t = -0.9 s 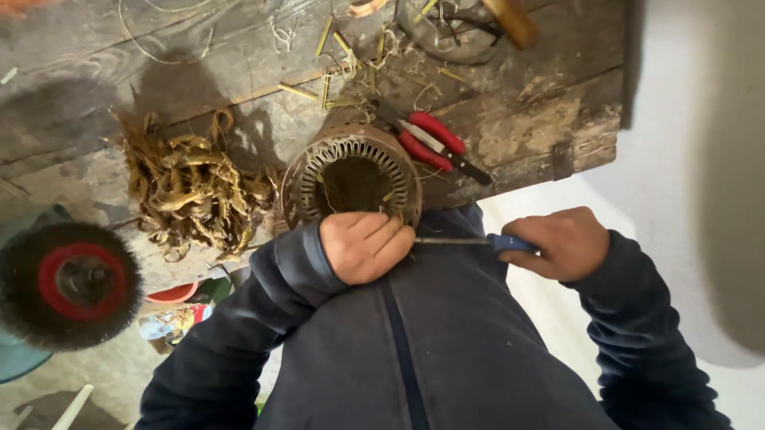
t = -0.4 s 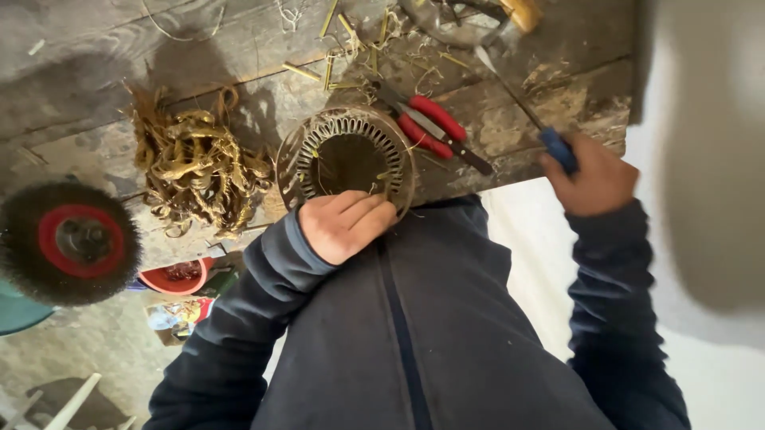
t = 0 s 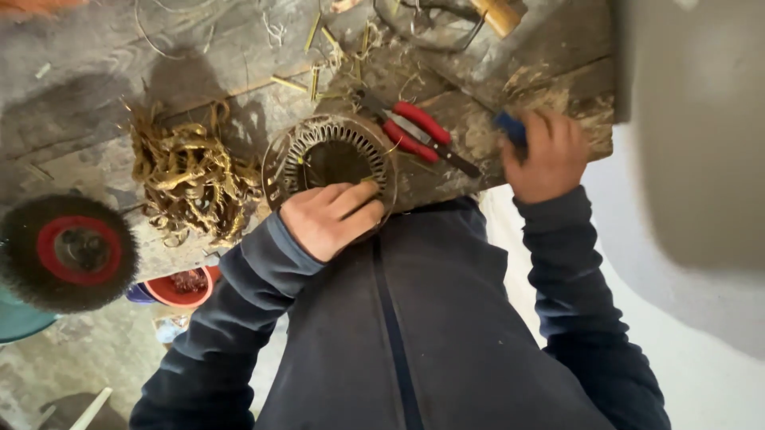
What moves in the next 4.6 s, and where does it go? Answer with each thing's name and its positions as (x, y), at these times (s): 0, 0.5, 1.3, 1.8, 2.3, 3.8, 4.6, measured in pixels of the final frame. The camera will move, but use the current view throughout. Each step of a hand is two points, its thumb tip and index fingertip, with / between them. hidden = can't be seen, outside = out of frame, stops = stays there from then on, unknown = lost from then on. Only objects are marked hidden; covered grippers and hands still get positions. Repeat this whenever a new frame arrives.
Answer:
round metal motor stator: (331, 173) (324, 171) (322, 184) (317, 182) (328, 187) (312, 212) (326, 196)
bundle of copper wire windings: hidden hidden (321, 209) (317, 211) (321, 214) (331, 258) (323, 261)
left hand: (368, 221)/(379, 206) (359, 221)/(369, 204) (307, 196)/(304, 187) (289, 202)/(297, 186) (296, 204)/(296, 187) (342, 256)/(361, 257) (329, 293)/(333, 253)
right hand: (507, 137)/(527, 110) (365, 238)/(353, 160) (337, 201)/(311, 183) (347, 222)/(320, 189) (361, 214)/(362, 205) (338, 258)/(315, 253) (350, 271)/(348, 245)

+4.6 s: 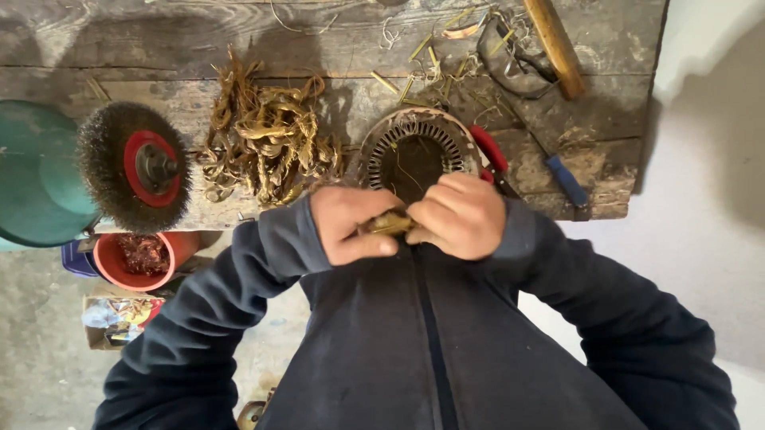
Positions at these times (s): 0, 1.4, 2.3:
bundle of copper wire windings: (390, 223) (388, 231) (244, 174)
left hand: (393, 250)/(397, 221) (386, 245)/(376, 234) (249, 166)/(244, 152)
right hand: (411, 239)/(417, 215) (392, 246)/(399, 218) (477, 150)/(477, 110)

